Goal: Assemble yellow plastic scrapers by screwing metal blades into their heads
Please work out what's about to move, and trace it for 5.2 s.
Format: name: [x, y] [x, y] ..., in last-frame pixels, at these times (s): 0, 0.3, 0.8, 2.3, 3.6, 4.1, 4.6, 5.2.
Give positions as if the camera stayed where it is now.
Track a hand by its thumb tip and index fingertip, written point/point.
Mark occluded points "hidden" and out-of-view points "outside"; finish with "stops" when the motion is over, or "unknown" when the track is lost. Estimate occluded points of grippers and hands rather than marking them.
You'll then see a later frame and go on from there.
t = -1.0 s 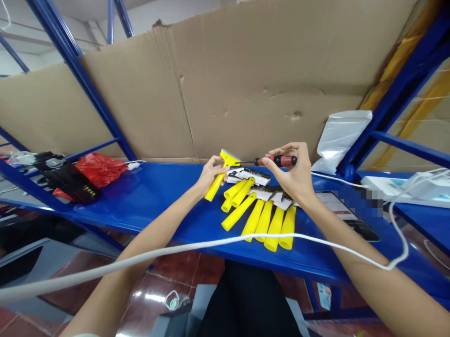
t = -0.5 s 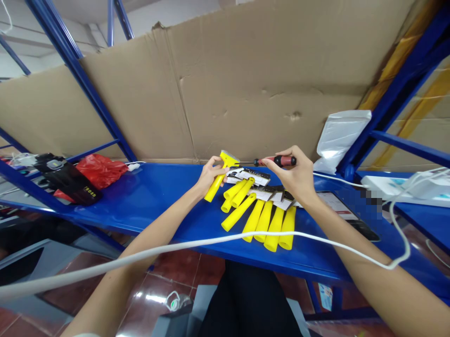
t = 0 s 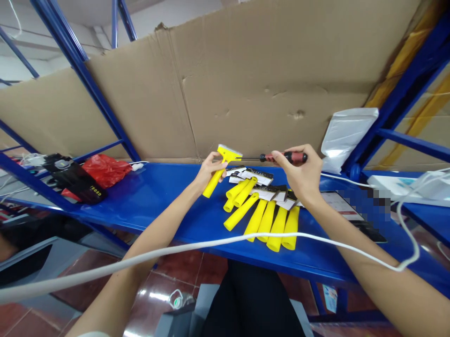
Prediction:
yellow plastic scraper: [220, 169] [198, 156] [192, 158] [209, 169] [221, 182] stops
red and black screwdriver: [277, 158] [276, 155] [228, 170] [274, 148] [270, 164] [270, 164] [265, 168] [263, 170]
left hand: [229, 164]/[220, 157] [201, 154]/[198, 143] [193, 156]/[194, 140] [214, 165]/[212, 158] [228, 179]/[232, 173] stops
right hand: [273, 153]/[287, 155] [274, 151]/[286, 153] [222, 173]/[230, 167] [275, 149]/[287, 144] [262, 165]/[273, 160] [261, 165]/[272, 161] [258, 172]/[264, 164] [257, 175]/[262, 167]

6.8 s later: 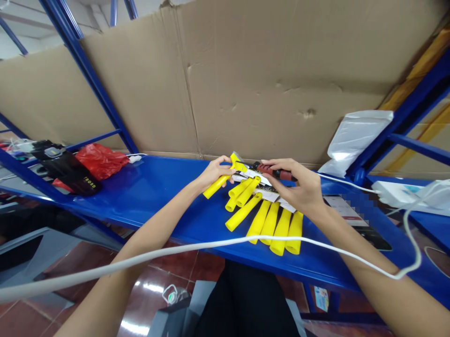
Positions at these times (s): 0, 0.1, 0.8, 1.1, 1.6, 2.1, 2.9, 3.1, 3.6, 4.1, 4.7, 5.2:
right hand: [266, 175]/[268, 172] [266, 175]/[269, 169] [269, 167]/[278, 160] [268, 168]/[280, 156] [266, 168]/[278, 161] [263, 171]/[274, 168] [262, 171]/[278, 162] [263, 169]/[278, 167] [262, 170]/[278, 170] [262, 170]/[278, 168] [266, 170]/[274, 162] [268, 169]/[274, 161]

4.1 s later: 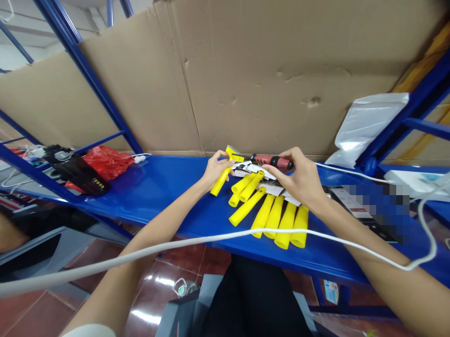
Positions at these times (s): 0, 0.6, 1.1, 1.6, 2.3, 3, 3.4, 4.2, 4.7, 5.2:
right hand: [264, 164]/[281, 161] [269, 163]/[277, 155] [270, 162]/[277, 154] [269, 163]/[276, 156] [269, 163]/[281, 151] [269, 164]/[280, 155] [268, 165]/[282, 153] [268, 166]/[279, 155] [267, 167]/[274, 157] [266, 168]/[273, 156]

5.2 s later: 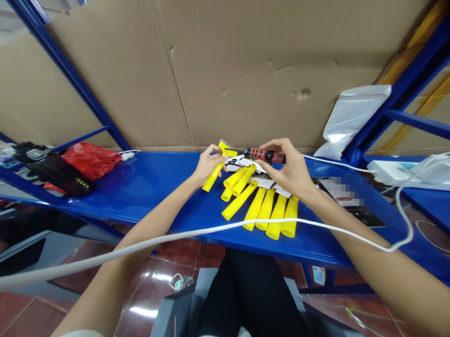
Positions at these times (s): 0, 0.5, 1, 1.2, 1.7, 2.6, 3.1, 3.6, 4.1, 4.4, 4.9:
yellow plastic scraper: [218, 167] [218, 167] [219, 168] [219, 168] [219, 169] [219, 169] [219, 168] [219, 169] [218, 164] [218, 160] [209, 146]
left hand: [231, 157]/[220, 152] [232, 157]/[221, 153] [233, 159]/[222, 154] [233, 158]/[222, 154] [234, 159]/[222, 154] [234, 160]/[223, 155] [233, 159]/[221, 154] [233, 159]/[223, 153] [232, 155]/[219, 150] [229, 152]/[217, 149] [217, 136]/[206, 134]
right hand: [257, 162]/[263, 149] [257, 162]/[269, 145] [260, 157]/[270, 143] [259, 157]/[268, 148] [259, 158]/[268, 147] [259, 159]/[268, 146] [260, 159]/[267, 145] [260, 154]/[273, 144] [260, 154]/[274, 154] [261, 153]/[274, 159] [260, 151]/[256, 152]

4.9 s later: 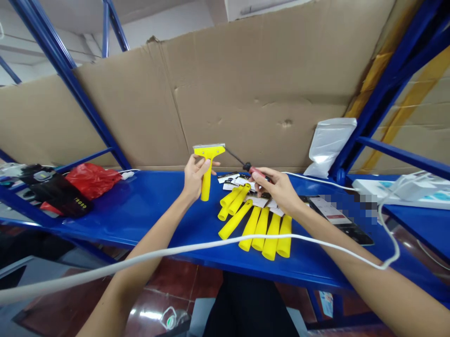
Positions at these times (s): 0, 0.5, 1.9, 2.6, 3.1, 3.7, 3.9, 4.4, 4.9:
yellow plastic scraper: [207, 168] [232, 180] [269, 154] [266, 157] [268, 154] [265, 159] [261, 161] [256, 163] [252, 165]
red and black screwdriver: [252, 169] [270, 163] [314, 153] [312, 155] [318, 151] [311, 151] [305, 153] [298, 158] [294, 160]
black and white card sleeve: hidden hidden [227, 173] [226, 174] [227, 169] [240, 167] [241, 171] [243, 169] [247, 168]
left hand: [214, 160]/[205, 157] [245, 174]/[245, 170] [221, 179]/[221, 171] [223, 181]/[222, 176] [222, 167]/[223, 169] [236, 177]/[233, 160] [239, 176]/[231, 156] [238, 171]/[230, 168] [234, 174]/[235, 168]
right hand: [252, 174]/[249, 174] [255, 169]/[261, 174] [294, 145]/[299, 156] [292, 147]/[296, 157] [299, 145]/[299, 154] [289, 147]/[292, 157] [284, 149]/[289, 159] [278, 155]/[285, 162] [274, 156]/[280, 165]

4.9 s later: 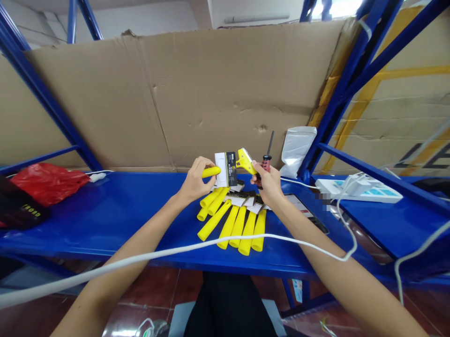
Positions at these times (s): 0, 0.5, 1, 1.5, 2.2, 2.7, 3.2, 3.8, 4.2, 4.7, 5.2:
yellow plastic scraper: [231, 167] [223, 171] [207, 168] [210, 179] [206, 165] [203, 176] [197, 200] [153, 200] [125, 200] [128, 197] [128, 197]
red and black screwdriver: [266, 162] [253, 164] [261, 160] [249, 167] [254, 164] [258, 165] [250, 200] [193, 191] [205, 175] [253, 184] [259, 188]
black and white card sleeve: [226, 169] [228, 172] [215, 155] [224, 163] [217, 154] [212, 156] [214, 183] [168, 184] [140, 185] stops
pile of yellow scrapers with card sleeves: [234, 217] [234, 217] [234, 217] [234, 217] [234, 217] [234, 217] [231, 216] [176, 208] [156, 206] stops
left hand: [213, 175]/[214, 169] [216, 177]/[219, 172] [209, 156]/[210, 168] [220, 163]/[216, 176] [215, 164]/[213, 170] [204, 154]/[213, 179] [222, 188]/[210, 197] unknown
right hand: [250, 158]/[256, 166] [237, 166]/[242, 171] [250, 155]/[245, 166] [232, 172]/[238, 170] [242, 162]/[244, 169] [243, 162]/[247, 170] [242, 210]/[249, 206] [186, 198]/[189, 190] [195, 187]/[199, 182] [248, 189]/[251, 182] [270, 159]/[267, 165]

